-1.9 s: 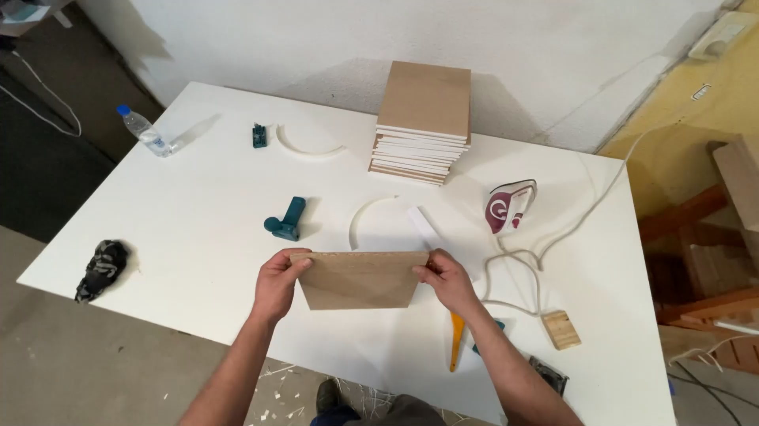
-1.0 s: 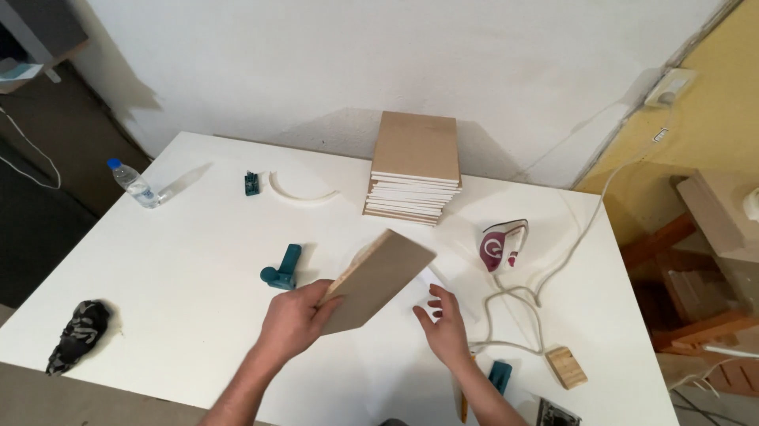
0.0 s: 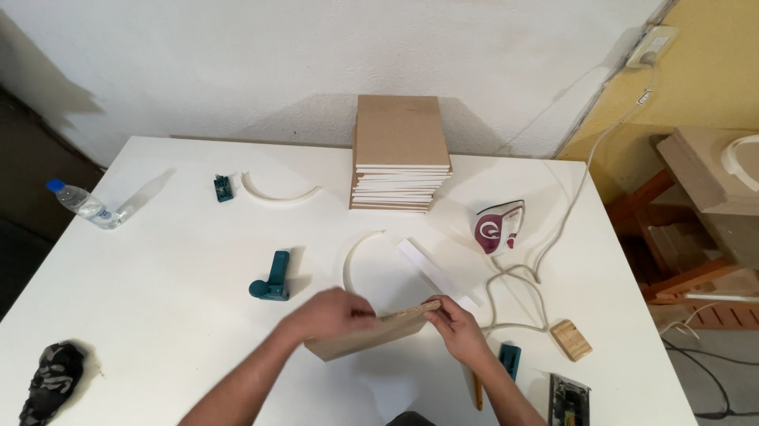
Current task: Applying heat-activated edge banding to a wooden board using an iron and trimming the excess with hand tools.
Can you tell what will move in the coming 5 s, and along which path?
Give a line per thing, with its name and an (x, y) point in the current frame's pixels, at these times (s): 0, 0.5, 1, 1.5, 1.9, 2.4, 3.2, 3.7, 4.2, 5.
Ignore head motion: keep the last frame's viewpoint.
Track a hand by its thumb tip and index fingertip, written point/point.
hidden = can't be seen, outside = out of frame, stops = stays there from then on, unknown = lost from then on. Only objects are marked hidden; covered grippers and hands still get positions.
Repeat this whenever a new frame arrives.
brown wooden board: (370, 334) (371, 329) (370, 332) (384, 338) (385, 336) (376, 333) (381, 333) (384, 332) (397, 330) (402, 330)
white edge banding strip: (350, 253) (349, 249) (406, 269) (390, 315) (387, 316) (372, 311) (380, 313) (381, 312) (403, 306) (403, 307)
left hand: (378, 321)/(370, 327) (344, 272)/(336, 278) (357, 300)/(351, 289) (335, 339)/(339, 333) (331, 344)/(336, 336) (304, 341)/(308, 329) (313, 343)/(318, 333) (316, 343)/(319, 335) (394, 319)/(398, 311) (392, 323)/(397, 316)
right hand: (428, 312)/(424, 308) (426, 314)/(421, 307) (428, 312)/(422, 306) (429, 321)/(433, 293) (436, 299)/(432, 298) (433, 290)/(431, 290) (441, 292)/(439, 293) (439, 292)/(438, 291) (438, 293)/(437, 292) (474, 274)/(475, 282)

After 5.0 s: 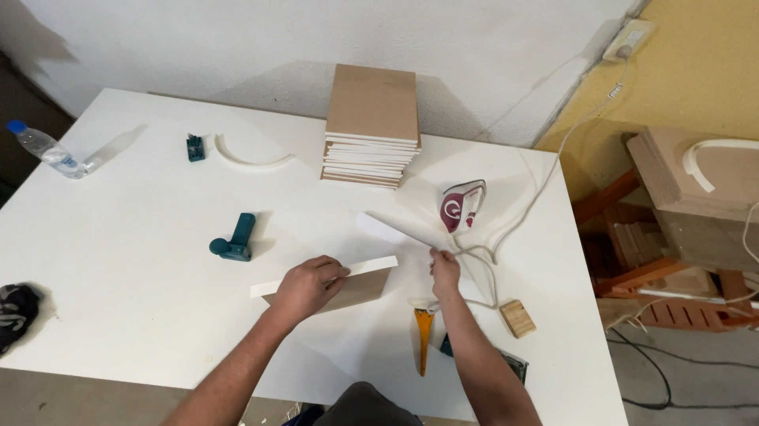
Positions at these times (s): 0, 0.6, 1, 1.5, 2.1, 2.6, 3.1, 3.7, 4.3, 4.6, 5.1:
brown wooden board: (349, 290) (350, 291) (352, 295) (350, 293) (321, 298) (300, 308) (328, 301) (329, 300) (343, 297) (353, 294) (352, 295)
white edge banding strip: (351, 269) (270, 288) (268, 289) (267, 288) hidden hidden hidden hidden hidden hidden hidden
folded white paper strip: (409, 240) (411, 249) (410, 258) (385, 265) (331, 275) (349, 279) (329, 281) (327, 281) (354, 273) stops
left hand: (340, 283)/(345, 277) (342, 282)/(348, 275) (345, 288)/(348, 271) (341, 281)/(348, 272) (252, 268)/(259, 256) (276, 307)/(280, 284) (274, 301)/(279, 286) (270, 303)/(275, 290) (351, 280)/(357, 273) stops
right hand: (434, 251)/(435, 258) (473, 245)/(480, 248) (474, 247)/(479, 250) (387, 267)/(378, 264) (337, 286)/(335, 285) (307, 295)/(308, 295) (387, 277)/(376, 273) (391, 273)/(387, 269) (389, 272)/(386, 267) (463, 239)/(469, 233) (458, 217)/(459, 214)

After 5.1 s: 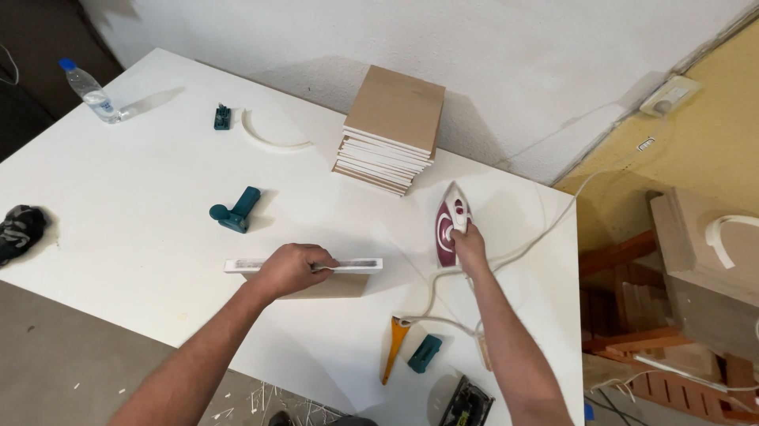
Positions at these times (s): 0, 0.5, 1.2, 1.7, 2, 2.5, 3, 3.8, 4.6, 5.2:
brown wooden board: (325, 285) (312, 288) (310, 287) (294, 288) (291, 288) (285, 288) (283, 290) (278, 297) (294, 287) (300, 287)
folded white paper strip: (330, 265) (327, 263) (333, 263) (301, 265) (297, 263) (281, 262) (258, 261) hidden (297, 261) (303, 263)
purple and white clothes iron: (452, 225) (396, 263) (379, 259) (376, 259) (360, 259) (315, 257) (276, 260) (232, 266) (332, 258) (384, 262)
left hand: (326, 272)/(334, 267) (328, 271)/(334, 263) (326, 270)/(327, 261) (248, 273)/(263, 265) (249, 270)/(263, 260) (251, 272)/(253, 242) (262, 273)/(261, 259) stops
right hand: (453, 234)/(455, 231) (388, 247)/(418, 249) (373, 252)/(403, 244) (366, 252)/(397, 243) (350, 252)/(382, 243) (302, 252)/(339, 240) (264, 253)/(303, 240) (216, 258)/(258, 241) (321, 251)/(358, 238) (376, 255)/(407, 247)

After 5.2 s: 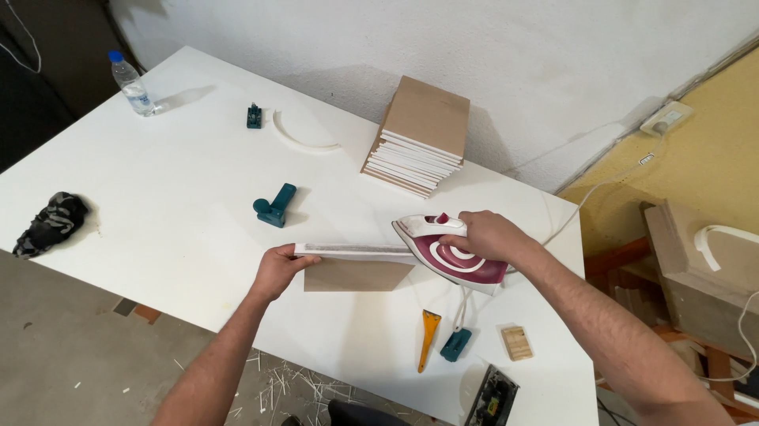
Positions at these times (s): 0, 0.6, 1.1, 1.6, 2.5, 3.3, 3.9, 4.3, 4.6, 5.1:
brown wooden board: (356, 275) (350, 274) (343, 279) (341, 284) (338, 284) (348, 277) (357, 273) (356, 274) (348, 278) (348, 280)
folded white paper strip: (359, 252) (346, 251) (300, 248) hidden hidden (325, 250) (365, 253) (366, 254) (325, 252) (335, 254)
purple and white clothes iron: (449, 250) (406, 246) (346, 245) (326, 248) (325, 247) (375, 247) (441, 249) (439, 249) (377, 249) (396, 249)
right hand: (444, 243)/(466, 238) (396, 239)/(421, 232) (334, 239)/(363, 227) (314, 238)/(340, 227) (312, 240)/(340, 225) (365, 239)/(388, 225) (433, 242)/(454, 233) (426, 241)/(449, 232) (362, 239)/(388, 226) (382, 239)/(408, 227)

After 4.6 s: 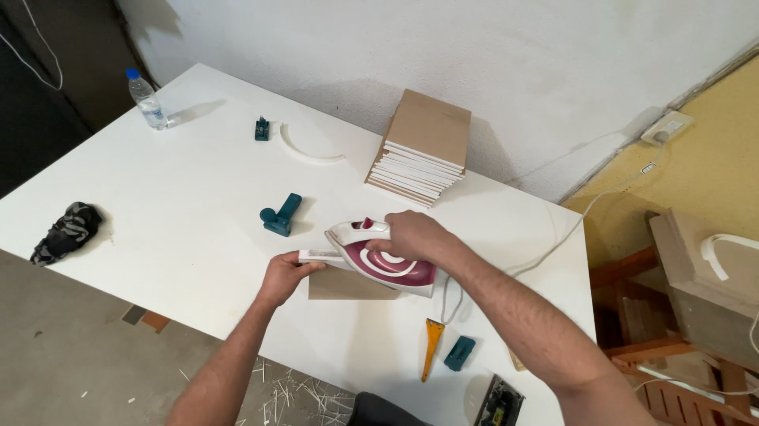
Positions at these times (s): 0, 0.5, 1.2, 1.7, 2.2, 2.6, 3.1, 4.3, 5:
brown wooden board: (352, 285) (352, 287) (365, 279) (362, 279) (368, 279) (369, 272) (368, 272) (354, 277) (349, 286)
white edge banding strip: hidden hidden hidden hidden (356, 260) (369, 256) (365, 254) (350, 259) (323, 257)
folded white paper strip: (330, 258) (343, 261) (364, 261) (362, 263) (409, 258) (441, 260) (420, 232) stops
purple and white clothes iron: (381, 256) (399, 256) (500, 232) (490, 239) stops
small wooden block: (517, 360) (517, 360) (517, 360) (517, 360) (517, 360) (517, 360) (526, 352) (372, 252) (335, 256)
left hand: (327, 267)/(320, 256) (324, 270)/(320, 259) (320, 268)/(319, 266) (321, 275)/(314, 262) (335, 275)/(324, 242) (323, 247)/(333, 243) (341, 263)/(332, 262) (343, 273)/(336, 268) (343, 271)/(339, 265)
right hand: (366, 246)/(392, 234) (385, 246)/(411, 235) (499, 245)/(507, 255) (486, 256)/(504, 257) (454, 268)/(457, 272) (471, 301)/(468, 310) (515, 360)/(540, 359) (371, 271)/(366, 243) (333, 274)/(330, 240)

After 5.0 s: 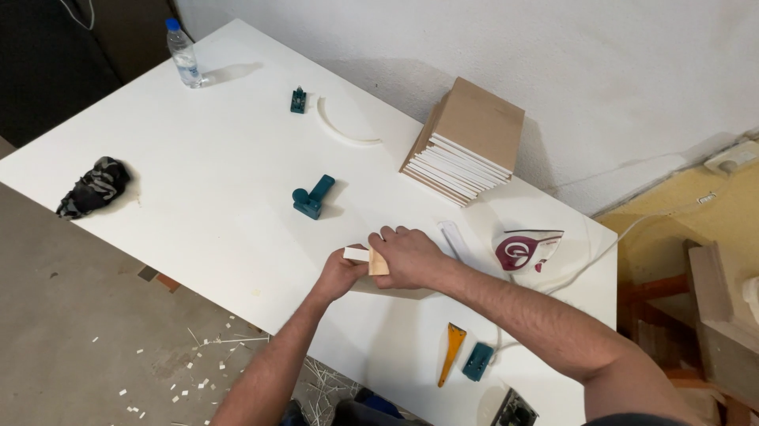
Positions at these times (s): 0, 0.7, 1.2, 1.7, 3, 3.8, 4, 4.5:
brown wooden board: (382, 288) (401, 281) (395, 283) (391, 289) (397, 281) (397, 293) (396, 283) (398, 283)
white edge banding strip: (358, 254) (401, 265) (395, 267) hidden (397, 267) (345, 266) (396, 268) (399, 266)
small wooden block: (378, 260) (509, 282) (455, 266) (355, 254) (478, 265) (379, 262) (461, 269) (475, 272)
right hand: (375, 280)/(374, 243) (495, 301)/(493, 270) (443, 288)/(440, 259) (348, 276)/(351, 239) (461, 289)/(455, 261) (366, 283)/(368, 247) (446, 290)/(444, 258) (459, 292)/(456, 261)

